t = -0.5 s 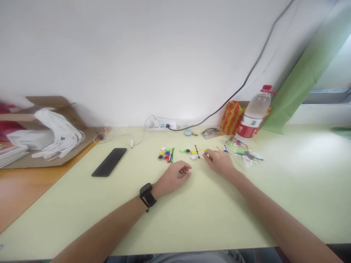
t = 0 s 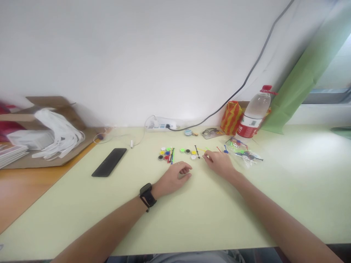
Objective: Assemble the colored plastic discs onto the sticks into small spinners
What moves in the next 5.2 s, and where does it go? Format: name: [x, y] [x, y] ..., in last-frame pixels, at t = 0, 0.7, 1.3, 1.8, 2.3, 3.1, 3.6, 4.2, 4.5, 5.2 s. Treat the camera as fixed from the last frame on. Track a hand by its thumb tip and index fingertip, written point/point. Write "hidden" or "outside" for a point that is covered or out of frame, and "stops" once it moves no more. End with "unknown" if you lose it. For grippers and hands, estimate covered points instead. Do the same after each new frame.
white plastic stick: [207, 156] [207, 156] [196, 165] [197, 165] [200, 171] [200, 170] [200, 170] [200, 169] [196, 163] [185, 164]
white plastic disc: [193, 157] [193, 157] [189, 169] [187, 170] [188, 172] [190, 169] [189, 169] [189, 167] [188, 164] [187, 163]
left hand: [191, 175]/[193, 171] [189, 176]/[193, 164] [190, 174]/[192, 166] [191, 173]/[191, 162] [193, 174]/[187, 172] [191, 171]/[192, 169] [191, 170]/[191, 170] [191, 168]/[191, 167] [190, 166]/[189, 164] [188, 164]/[187, 159]
right hand: [206, 156]/[207, 158] [205, 156]/[206, 158] [199, 166]/[201, 168] [200, 165]/[199, 166] [191, 172]/[192, 174] [195, 170]/[191, 171] [194, 170]/[194, 174] [193, 169]/[192, 169] [197, 163]/[191, 162] [193, 167]/[188, 169]

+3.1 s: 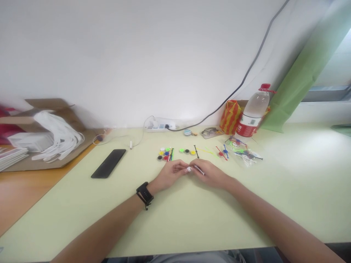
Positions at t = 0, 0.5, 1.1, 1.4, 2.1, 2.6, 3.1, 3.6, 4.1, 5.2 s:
white plastic stick: [199, 170] [199, 170] [199, 169] [195, 163] [184, 164] [186, 165] [188, 168] [189, 168] [188, 170] [188, 167]
white plastic disc: [189, 169] [189, 169] [188, 167] [187, 164] [186, 163] [187, 164] [188, 167] [188, 169] [187, 165] [186, 163]
left hand: [190, 171]/[191, 169] [190, 170]/[191, 170] [190, 169]/[190, 167] [189, 166]/[188, 164] [187, 164]/[187, 159] [188, 166]/[189, 162] [190, 171]/[191, 169] [191, 171]/[189, 171] [187, 166]/[188, 163] [186, 163]/[186, 161]
right hand: [194, 170]/[191, 171] [193, 170]/[193, 174] [192, 169]/[192, 169] [196, 163]/[190, 162] [192, 167]/[188, 170] [192, 167]/[188, 170] [194, 170]/[192, 173] [194, 170]/[193, 173] [196, 161]/[192, 157] [195, 157]/[197, 163]

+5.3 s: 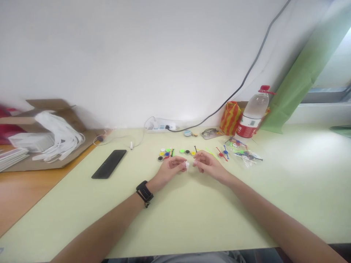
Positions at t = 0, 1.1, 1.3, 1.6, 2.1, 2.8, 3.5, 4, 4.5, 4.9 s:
right hand: [194, 162]/[195, 160] [196, 161]/[193, 148] [196, 160]/[192, 165] [198, 155]/[202, 166] [190, 167]/[192, 167] [195, 163]/[192, 149] [197, 158]/[203, 176] [191, 167]/[194, 163] [196, 160]/[198, 143] [198, 156]/[203, 174]

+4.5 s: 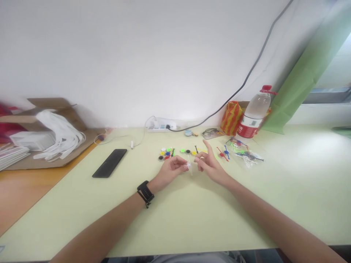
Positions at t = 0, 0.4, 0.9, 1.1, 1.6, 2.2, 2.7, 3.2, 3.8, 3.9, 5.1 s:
right hand: [197, 160]/[199, 143] [199, 155]/[203, 174] [192, 166]/[190, 159] [192, 167]/[189, 160] [199, 156]/[206, 175] [192, 168]/[191, 161] [195, 161]/[201, 176] [193, 166]/[193, 160] [196, 161]/[198, 167] [201, 155]/[211, 173] [193, 166]/[203, 177]

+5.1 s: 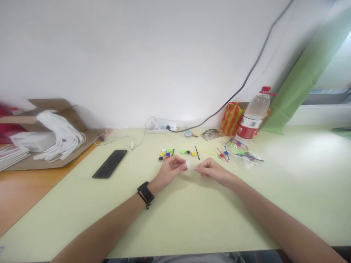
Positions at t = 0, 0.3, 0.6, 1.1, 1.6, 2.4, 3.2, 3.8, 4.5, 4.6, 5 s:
right hand: [194, 167]/[204, 177] [196, 161]/[200, 166] [192, 167]/[191, 161] [194, 163]/[198, 175] [192, 167]/[193, 164] [195, 161]/[204, 175] [192, 168]/[191, 160] [195, 162]/[196, 165] [193, 167]/[190, 155] [193, 167]/[193, 170] [191, 169]/[195, 171]

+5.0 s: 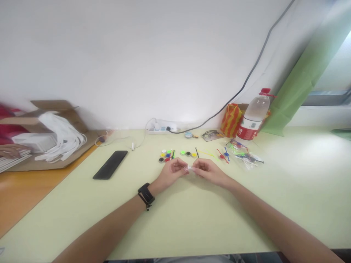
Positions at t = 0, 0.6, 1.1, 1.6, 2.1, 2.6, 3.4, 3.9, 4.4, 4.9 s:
white plastic stick: [190, 168] [191, 170] [190, 169] [191, 170] [190, 169] [191, 169] [191, 170] [191, 169] [186, 172] [185, 174]
left hand: [190, 170]/[187, 168] [190, 170]/[187, 168] [190, 170]/[186, 168] [190, 170]/[187, 167] [190, 170]/[186, 168] [190, 170]/[186, 168] [190, 170]/[186, 168] [190, 170]/[186, 169] [193, 177]/[189, 171] [195, 181]/[186, 179]
right hand: [191, 170]/[195, 173] [193, 168]/[191, 158] [195, 163]/[196, 166] [192, 168]/[189, 159] [192, 168]/[195, 169] [192, 168]/[190, 162] [202, 154]/[206, 170] [191, 167]/[193, 170] [191, 175]/[192, 177] [189, 174]/[194, 172]

